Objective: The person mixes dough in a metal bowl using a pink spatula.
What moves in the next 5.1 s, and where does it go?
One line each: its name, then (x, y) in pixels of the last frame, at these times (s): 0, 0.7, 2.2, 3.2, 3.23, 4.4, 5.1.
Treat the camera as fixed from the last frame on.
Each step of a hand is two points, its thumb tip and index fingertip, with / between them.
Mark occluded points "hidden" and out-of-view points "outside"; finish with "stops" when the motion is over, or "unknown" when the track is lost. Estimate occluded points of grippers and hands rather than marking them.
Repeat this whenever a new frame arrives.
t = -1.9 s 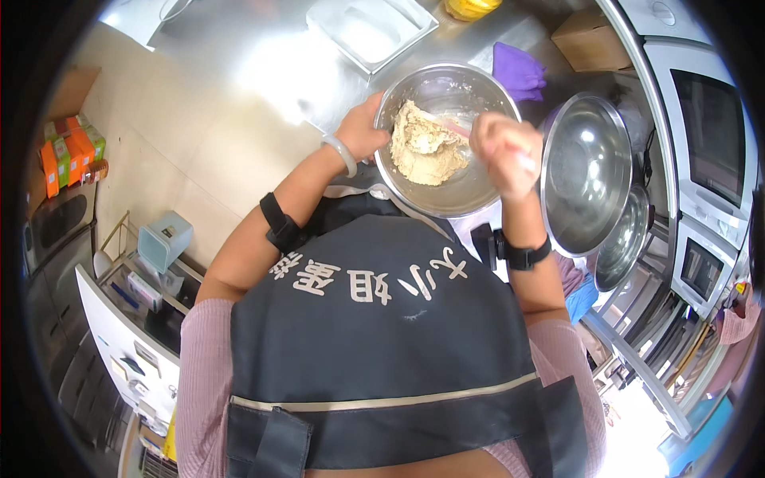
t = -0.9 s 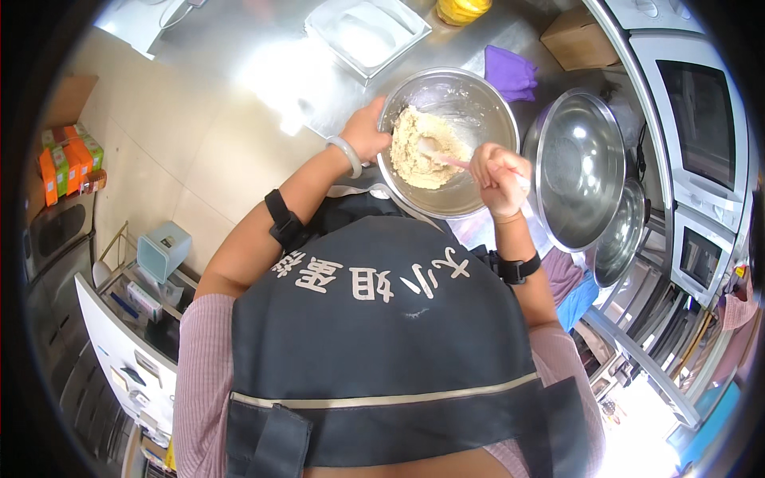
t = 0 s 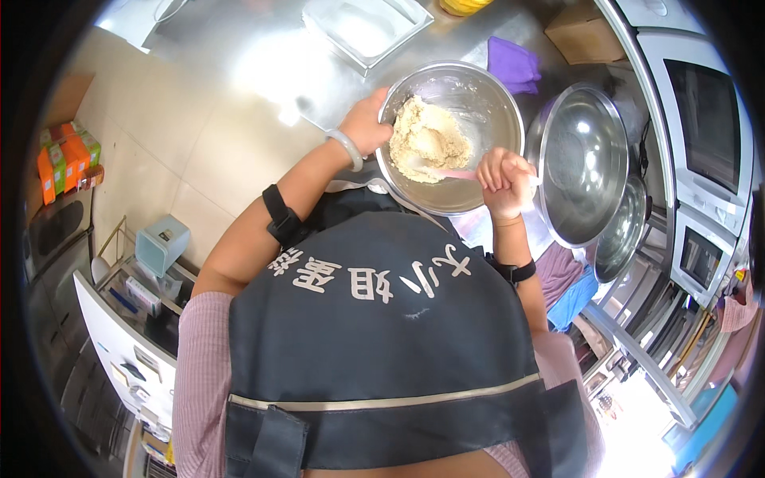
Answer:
pink spatula: (466, 174) (486, 149) (445, 128) (473, 78) (468, 76) (469, 164) hidden
metal mixing bowl with dough: (449, 137) (451, 133) (449, 131) (445, 128) (445, 128) (452, 139) (443, 108)
right hand: (508, 160)/(509, 181) (557, 160)/(552, 184) (482, 112)/(483, 134) (523, 47)/(520, 64) (513, 42)/(512, 60) (486, 158)/(489, 171) (486, 130)/(479, 127)

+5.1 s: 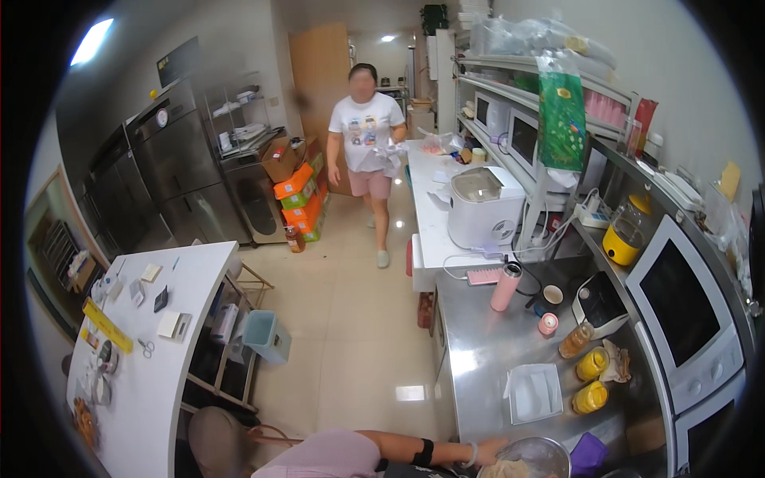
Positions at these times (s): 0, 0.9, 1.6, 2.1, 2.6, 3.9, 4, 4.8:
metal mixing bowl with dough: (531, 461) hidden hidden (522, 475) stops
left hand: (494, 459)/(510, 443) (463, 435)/(456, 441) (457, 428)/(451, 433) (437, 426)/(440, 422) (501, 446)/(503, 438) (503, 449)/(513, 440) stops
right hand: outside (543, 446)/(540, 451) (535, 442)/(535, 446) (542, 460)/(535, 468) outside outside outside outside

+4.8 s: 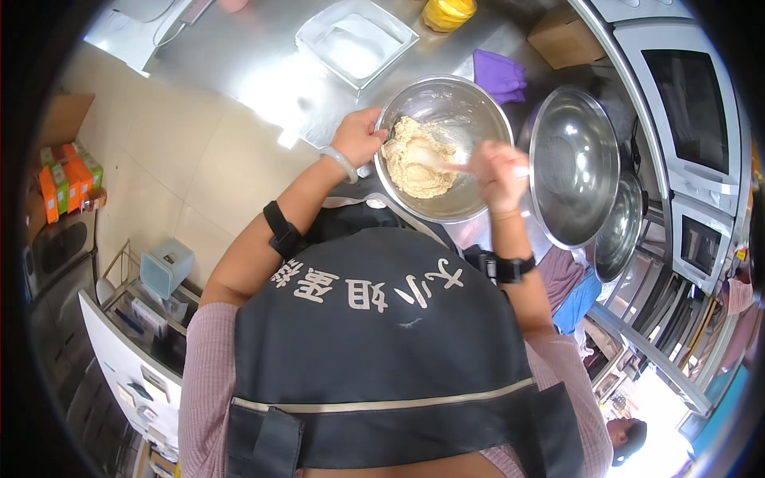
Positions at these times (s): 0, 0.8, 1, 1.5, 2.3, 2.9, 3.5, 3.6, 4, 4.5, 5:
pink spatula: (455, 166) (471, 152) (454, 160) (470, 155) (457, 190) (479, 198) (534, 224) (539, 200) (504, 209) (546, 216) (515, 206)
right hand: (496, 144)/(496, 168) (511, 131)/(513, 157) (501, 133)/(503, 156) (526, 129)/(521, 153) (495, 212)/(488, 207) (505, 229)/(505, 210) (564, 262)/(565, 235) (561, 252)/(564, 225) (531, 236)/(523, 243) (573, 253)/(562, 253) (547, 215)/(556, 227)

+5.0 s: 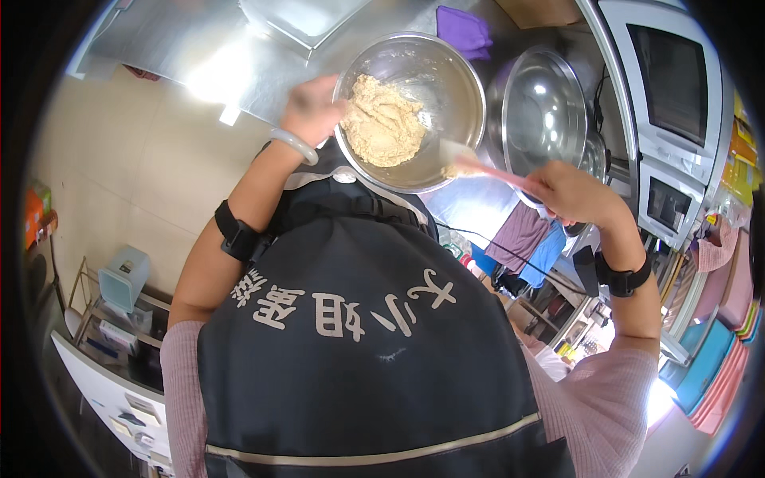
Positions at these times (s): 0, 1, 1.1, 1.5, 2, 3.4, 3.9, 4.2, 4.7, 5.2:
pink spatula: (493, 172) (421, 144) (414, 148) (429, 144) (429, 140) (402, 71) (450, 68) (431, 95) (412, 66) (423, 46)
right hand: (529, 182)/(536, 193) (439, 184)/(443, 163) (438, 187)/(441, 166) (449, 174)/(445, 162) (458, 172)/(453, 154) (450, 68)/(445, 65) (494, 92)/(496, 87) (482, 110)/(482, 107) (442, 61)/(435, 53) outside/(434, 8)

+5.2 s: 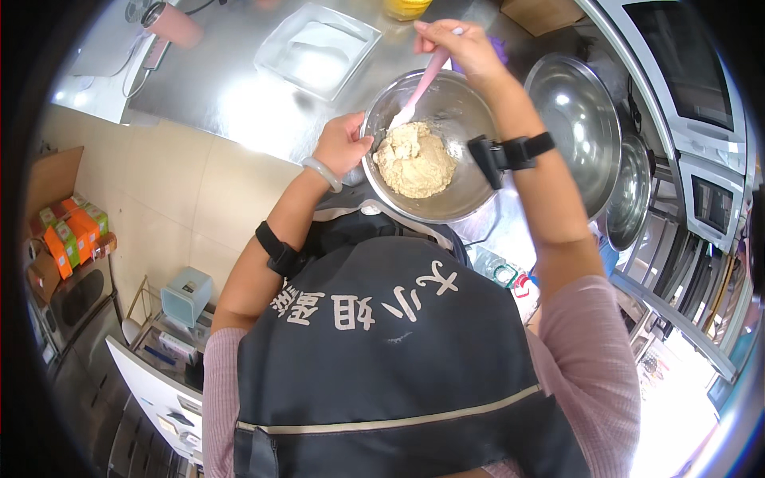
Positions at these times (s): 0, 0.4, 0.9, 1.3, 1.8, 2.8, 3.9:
pink spatula: (424, 81) (420, 111) (434, 164) (442, 185) (463, 186) (471, 144) (467, 158)
left hand: (370, 138)/(377, 124) (376, 145)/(382, 129) (367, 134)/(374, 117) (367, 134)/(375, 117) (364, 136)/(372, 119) (360, 134)/(364, 116) (360, 133)/(356, 132)
right hand: (421, 24)/(426, 41) (401, 55)/(423, 73) (446, 178)/(470, 197) (476, 192)/(487, 216) (483, 165)/(495, 195) (510, 106)/(514, 141) (492, 118)/(499, 147)

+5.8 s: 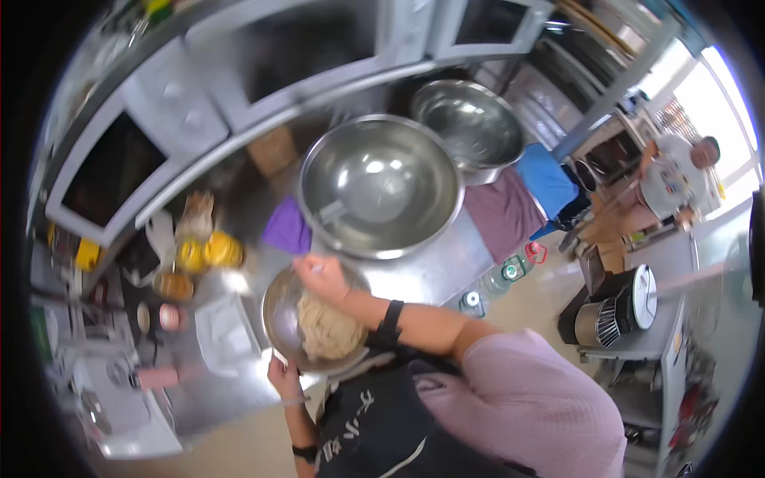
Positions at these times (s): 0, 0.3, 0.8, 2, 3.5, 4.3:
pink spatula: (311, 277) (313, 276) (290, 280) (329, 269) (290, 258) (295, 361)
right hand: (295, 262)/(304, 274) (305, 238)/(316, 255) (263, 245)/(278, 253) (324, 211)/(334, 231) (269, 198)/(278, 216) (303, 363)/(314, 337)

